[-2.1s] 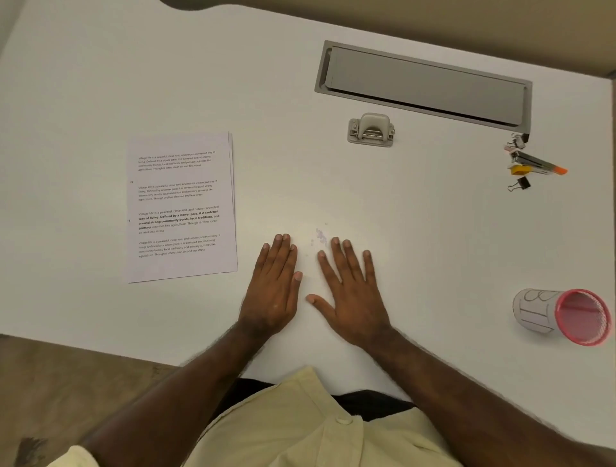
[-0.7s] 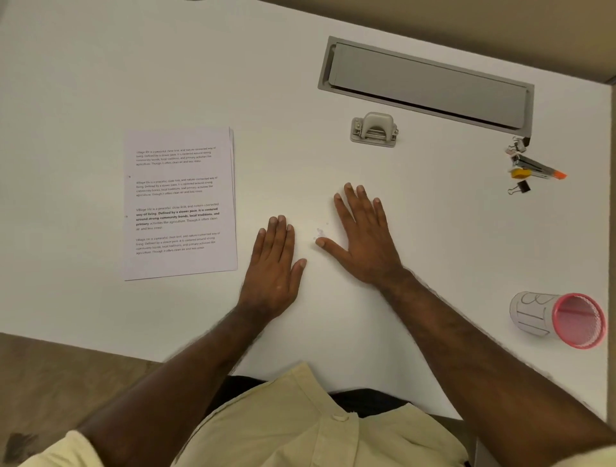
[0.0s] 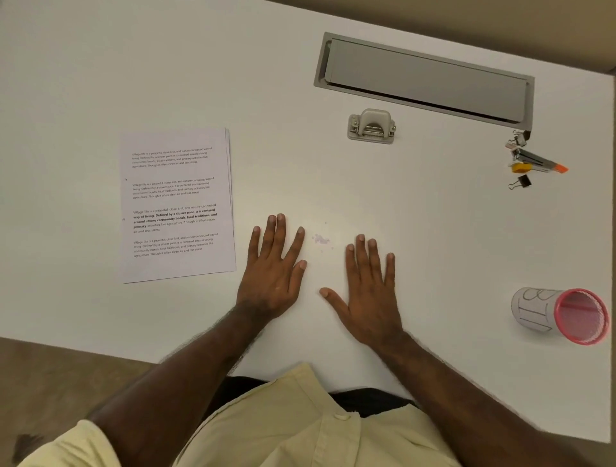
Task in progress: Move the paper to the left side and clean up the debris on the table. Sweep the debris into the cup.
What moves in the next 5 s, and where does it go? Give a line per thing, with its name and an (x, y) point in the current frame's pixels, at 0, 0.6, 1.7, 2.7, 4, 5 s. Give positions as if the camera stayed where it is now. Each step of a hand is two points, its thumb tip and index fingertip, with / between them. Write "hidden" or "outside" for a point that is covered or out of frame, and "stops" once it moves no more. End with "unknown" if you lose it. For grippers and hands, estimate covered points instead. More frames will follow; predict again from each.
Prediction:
small white paper scraps: (321, 239) (321, 239) (321, 239) (311, 241) (374, 246) (594, 314)
left hand: (301, 260)/(297, 225) (295, 257)/(291, 225) (296, 258)/(290, 225) (295, 257)/(291, 225) (356, 296)/(362, 264) (431, 328)/(440, 285)
right hand: (326, 287)/(354, 245) (316, 250)/(334, 209) (321, 294)/(330, 253) (322, 249)/(313, 249) (386, 248)/(391, 236) (611, 327)/outside

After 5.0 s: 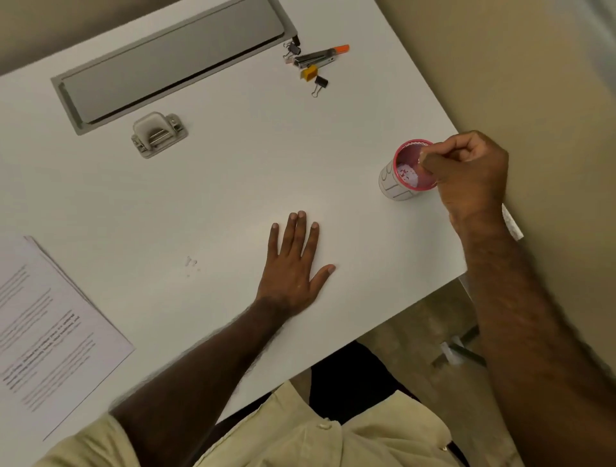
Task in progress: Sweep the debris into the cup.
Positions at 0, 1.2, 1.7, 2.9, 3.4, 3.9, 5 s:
small white paper scraps: (422, 157) (192, 263) stops
left hand: (329, 263)/(312, 223) (328, 263)/(313, 223) (326, 261)/(311, 222) (208, 312)/(174, 294) (186, 322)/(158, 302) (192, 281)/(164, 259) (216, 247)/(195, 222)
right hand: (429, 162)/(438, 150) (435, 158)/(429, 152) (416, 153)/(414, 146) (188, 278)/(177, 240) (186, 322)/(167, 279) (216, 286)/(208, 241) (251, 256)/(272, 207)

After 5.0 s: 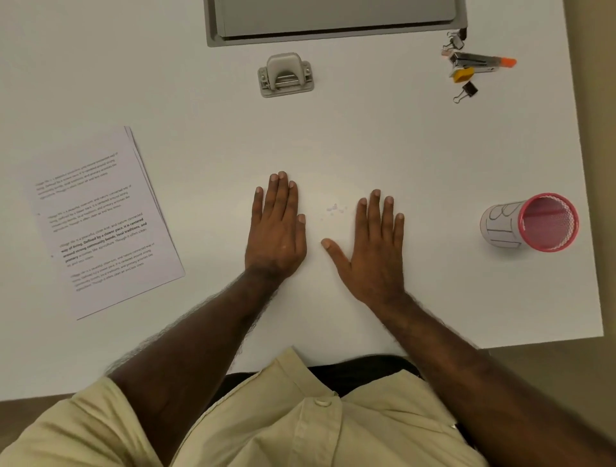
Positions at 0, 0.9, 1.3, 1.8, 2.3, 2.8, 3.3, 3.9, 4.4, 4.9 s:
small white paper scraps: (335, 209) (325, 208) (326, 210) (326, 213) (325, 210) (325, 210) (325, 210) (343, 207) (489, 203) (558, 223)
left hand: (298, 213)/(288, 180) (302, 218)/(289, 179) (302, 220)/(289, 181) (301, 220)/(288, 182) (300, 219)/(288, 181) (300, 219)/(287, 182) (298, 218)/(286, 181) (300, 219)/(288, 180) (300, 221)/(289, 184) (358, 273)/(360, 236)
right hand: (328, 237)/(368, 198) (311, 237)/(344, 196) (313, 229)/(334, 193) (314, 253)/(326, 223) (314, 240)/(331, 209) (331, 220)/(314, 198) (327, 211)/(330, 209) (350, 206)/(342, 211) (496, 199)/(490, 196) (571, 227)/(555, 222)

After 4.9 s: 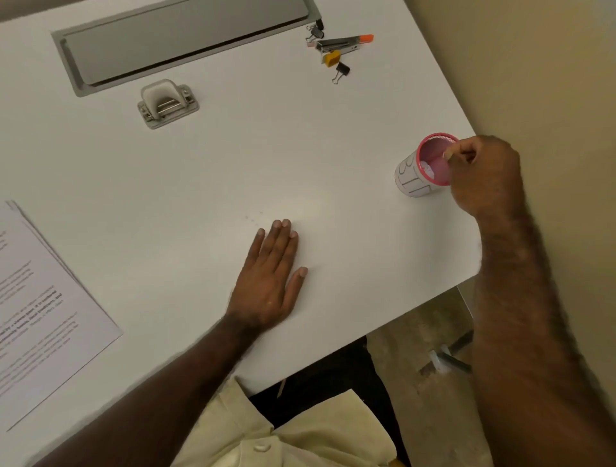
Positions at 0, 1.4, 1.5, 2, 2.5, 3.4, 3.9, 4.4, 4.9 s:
small white paper scraps: (446, 156) (248, 220) (248, 220) (246, 215) hidden hidden (248, 217) stops
left hand: (298, 265)/(288, 229) (319, 281)/(317, 244) (320, 282)/(317, 245) (321, 281)/(318, 244) (313, 285)/(312, 254) (246, 287)/(233, 247) (245, 274)/(230, 235) (215, 202)/(204, 172) (204, 199)/(192, 170)
right hand: (458, 156)/(446, 157) (296, 213)/(294, 202) (277, 224)/(273, 213) (248, 212)/(264, 199) (253, 225)/(229, 215) (249, 247)/(243, 216) (283, 233)/(281, 208) (310, 203)/(349, 169) (242, 249)/(258, 203)

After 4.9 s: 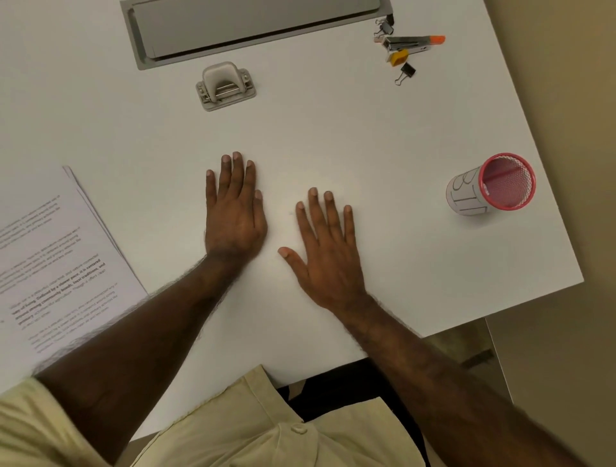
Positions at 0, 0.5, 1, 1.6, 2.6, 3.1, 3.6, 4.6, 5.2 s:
small white paper scraps: (293, 212) (293, 212) (293, 212) (293, 212) (346, 194) (344, 190) (375, 183) (457, 165) (353, 203)
left hand: (253, 189)/(244, 158) (253, 190)/(245, 159) (257, 190)/(247, 159) (302, 191)/(289, 159) stops
right hand: (284, 245)/(306, 201) (322, 228)/(340, 191) (302, 227)/(321, 188) (339, 253)/(353, 215) (347, 197)/(351, 195) (353, 192)/(347, 189) (347, 196)/(331, 173) (463, 162)/(514, 152) (549, 179)/(569, 163)

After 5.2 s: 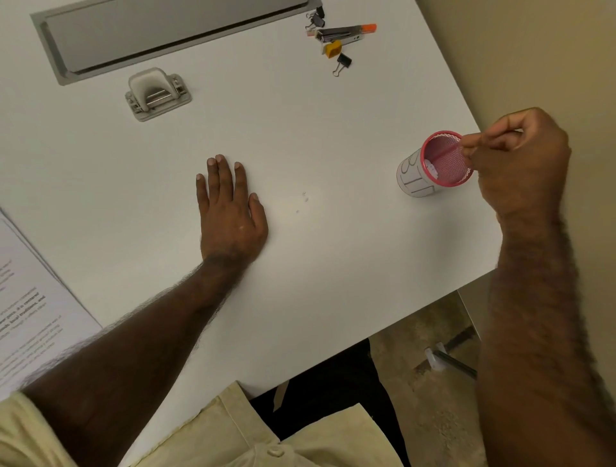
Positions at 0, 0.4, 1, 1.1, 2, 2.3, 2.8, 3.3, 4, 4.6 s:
small white paper scraps: (304, 199) (304, 199) (304, 199) (304, 196) (341, 179) (440, 150) (456, 152) (298, 212) (294, 212) (300, 212)
right hand: (481, 152)/(494, 133) (432, 140)/(436, 135) (309, 201)/(308, 188) (308, 201)/(307, 189) (350, 178)/(340, 179) (450, 145)/(440, 144) (466, 144)/(465, 143) (469, 132)/(471, 135) (296, 215)/(298, 211) (313, 211)/(308, 213)

